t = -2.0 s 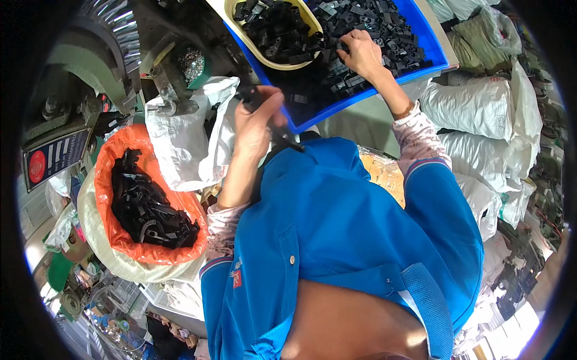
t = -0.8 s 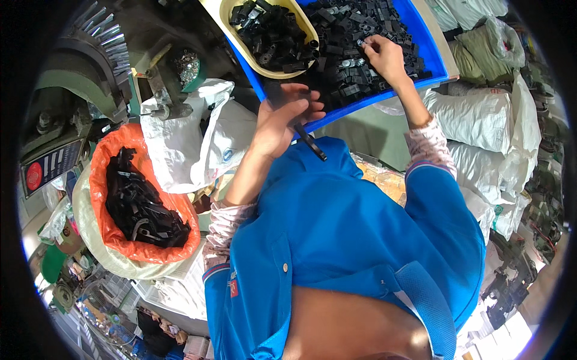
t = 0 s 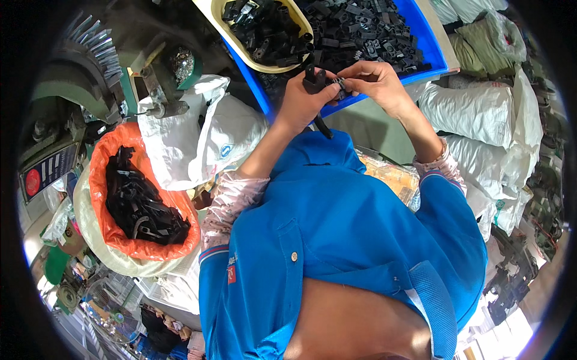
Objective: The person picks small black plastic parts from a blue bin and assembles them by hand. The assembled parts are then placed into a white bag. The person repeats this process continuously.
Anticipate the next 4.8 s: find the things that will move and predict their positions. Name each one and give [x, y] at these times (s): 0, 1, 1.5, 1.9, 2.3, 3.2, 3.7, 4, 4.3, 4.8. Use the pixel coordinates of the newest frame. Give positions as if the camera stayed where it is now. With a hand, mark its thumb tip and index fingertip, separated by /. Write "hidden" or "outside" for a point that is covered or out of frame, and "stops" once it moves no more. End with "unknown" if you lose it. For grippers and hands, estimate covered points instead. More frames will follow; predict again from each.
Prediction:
curved black lever: [316, 101] [274, 111] [223, 122] [216, 133] [201, 142] [214, 152] [228, 148] [232, 144] [234, 143] [230, 124]
small black plastic clip: [335, 90] [287, 90] [237, 107] [227, 118] [220, 125] [221, 90] [217, 107] [225, 110] [230, 113] [233, 112]
small metal spring: [341, 82] [281, 81] [237, 96] [221, 116] [209, 121] hidden hidden hidden hidden hidden
left hand: [336, 85]/[334, 81] [278, 87]/[282, 81] [244, 114]/[233, 101] [236, 122]/[222, 110] [218, 126]/[203, 120] [198, 133]/[205, 120] [228, 137]/[227, 121] [233, 132]/[231, 119] [235, 131]/[233, 119] [242, 122]/[228, 115]
right hand: [346, 84]/[340, 77] [287, 86]/[282, 76] [242, 96]/[236, 90] [229, 110]/[219, 111] [217, 114]/[209, 100] [227, 79]/[216, 78] [219, 97]/[215, 93] [226, 104]/[222, 98] [231, 105]/[228, 99] [239, 120]/[239, 115]

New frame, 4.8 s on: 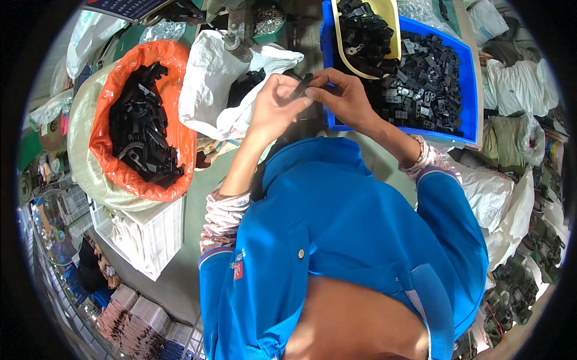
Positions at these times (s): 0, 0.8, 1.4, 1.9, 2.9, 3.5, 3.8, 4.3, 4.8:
curved black lever: [296, 93] [290, 82] [253, 75] [233, 68] [224, 42] [214, 46] [222, 37] hidden hidden
black lever bracket: hidden [374, 28] [289, 55] [261, 49] [248, 31] [237, 33] [236, 18] hidden hidden
left hand: [306, 97]/[295, 85] [301, 92]/[289, 88] [263, 85]/[246, 88] [237, 78]/[228, 77] [226, 52]/[227, 36] [214, 56]/[212, 45] [222, 54]/[215, 44] [139, 143]/[137, 133] [112, 144]/[108, 142]
right hand: [309, 94]/[309, 90] [370, 40]/[365, 25] [302, 56]/[295, 45] [261, 56]/[251, 45] [248, 36]/[246, 30] [288, 29]/[278, 22] [296, 29]/[289, 19] [296, 18]/[300, 12] [245, 26]/[241, 25]

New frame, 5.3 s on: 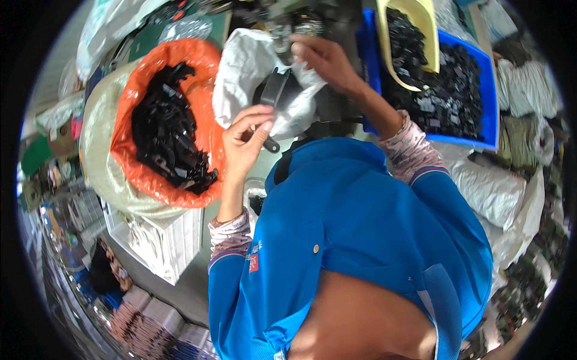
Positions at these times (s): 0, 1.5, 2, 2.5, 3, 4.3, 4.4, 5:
curved black lever: [269, 106] [422, 114] [413, 111] [402, 100] [386, 99] [320, 102] [329, 110] [355, 120]
small black plastic clip: hidden [432, 102] [424, 116] [418, 103] [403, 106] [364, 74] [370, 73] [377, 82]
small metal spring: hidden hidden hidden [444, 99] [408, 94] [353, 73] [359, 72] [367, 92]
left hand: [269, 125]/[271, 119] [421, 121]/[435, 103] [424, 121]/[422, 110] [416, 114]/[414, 97] [402, 109]/[398, 91] [335, 90]/[331, 87] [334, 92]/[336, 87] [370, 115]/[368, 95]
right hand: [295, 52]/[289, 48] [434, 110]/[439, 103] [444, 96]/[447, 94] [449, 102]/[445, 93] [413, 101]/[406, 94] [381, 75]/[370, 68] [386, 73]/[374, 67] [390, 74]/[378, 67]

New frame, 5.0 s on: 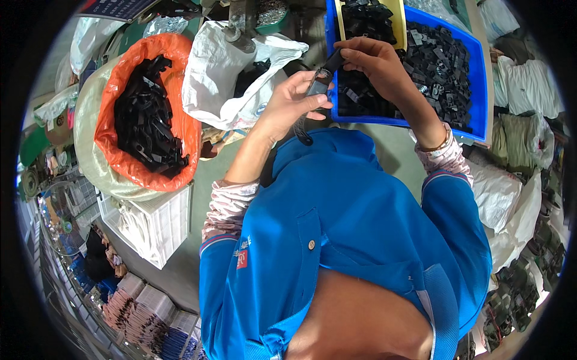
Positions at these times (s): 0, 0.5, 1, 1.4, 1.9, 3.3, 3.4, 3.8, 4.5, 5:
curved black lever: [307, 102] [311, 103] [310, 111] [315, 130] [311, 82] [291, 81] [291, 93] [302, 98] [306, 100] [310, 86]
small black plastic clip: [333, 62] [334, 65] [352, 87] [355, 110] [331, 76] [333, 60] [341, 55] [328, 61] [325, 69] [323, 75]
left hand: [322, 96]/[324, 76] [321, 93]/[325, 78] [314, 93]/[329, 98] [332, 115]/[342, 127] [329, 90]/[316, 79] [300, 78]/[300, 65] [297, 82]/[301, 68] [313, 96]/[316, 78] [317, 92]/[321, 75] [322, 91]/[310, 79]
right hand: [346, 52]/[335, 46] [342, 55]/[334, 51] [342, 68]/[328, 73] [339, 86]/[334, 104] [332, 68]/[323, 55] [350, 57]/[344, 51] [357, 51]/[349, 44] [341, 53]/[333, 46] [336, 59]/[332, 56] [329, 79]/[332, 79]

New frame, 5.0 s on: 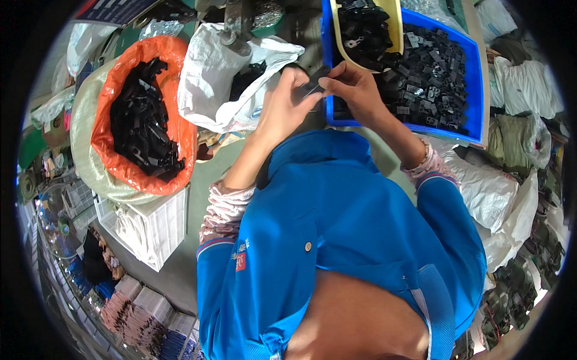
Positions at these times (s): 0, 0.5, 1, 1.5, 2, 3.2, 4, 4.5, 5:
curved black lever: [305, 90] [299, 85] [269, 79] [240, 81] [222, 68] [215, 40] [199, 70] hidden hidden
black lever bracket: hidden [362, 43] [367, 24] [264, 54] [249, 49] [249, 27] [215, 54] hidden hidden
left hand: [316, 95]/[305, 83] [303, 93]/[290, 96] [277, 87]/[264, 93] [248, 90]/[234, 91] [222, 80]/[215, 75] [214, 51]/[211, 43] [200, 76]/[190, 63] [145, 151]/[133, 153] [131, 149]/[130, 138]
right hand: [324, 84]/[327, 83] [366, 46]/[361, 35] [354, 30]/[350, 16] [273, 57]/[263, 44] [249, 56]/[241, 43] [262, 17]/[259, 13] [297, 16]/[295, 10] [292, 11]/[289, 2] [244, 17]/[242, 20]

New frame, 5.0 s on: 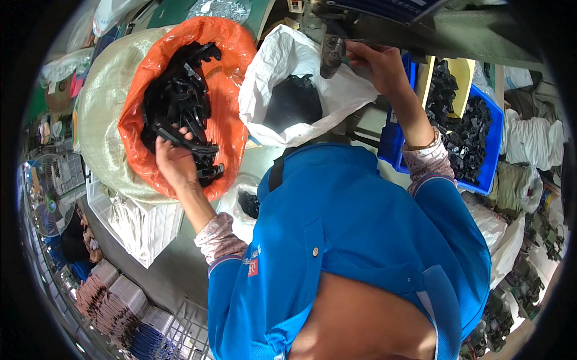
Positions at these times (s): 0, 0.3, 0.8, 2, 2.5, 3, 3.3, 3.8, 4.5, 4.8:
curved black lever: [183, 140] [271, 117] [363, 132] [425, 150] [415, 139] [414, 140] [413, 136] [414, 140] [409, 133] [395, 128]
small black plastic clip: hidden hidden hidden [437, 141] [431, 143] [429, 140] [425, 142] [424, 145] [417, 146] [413, 129]
small metal spring: hidden hidden hidden [445, 151] [434, 145] [439, 135] [434, 141] hidden hidden hidden
left hand: [167, 142]/[167, 127] [262, 112]/[266, 92] [377, 122]/[375, 118] [439, 151]/[438, 137] [431, 134]/[428, 125] [432, 145]/[426, 131] [427, 151]/[426, 138] [424, 153]/[420, 136] [424, 136]/[417, 131] [406, 133]/[403, 127]
right hand: [353, 44]/[347, 44] [325, 42]/[323, 47] [445, 148]/[452, 144] [453, 152]/[448, 151] [440, 149]/[438, 140] [445, 138]/[438, 131] [440, 145]/[437, 134] [430, 147]/[428, 132] [421, 150]/[420, 135] [423, 133]/[416, 122]

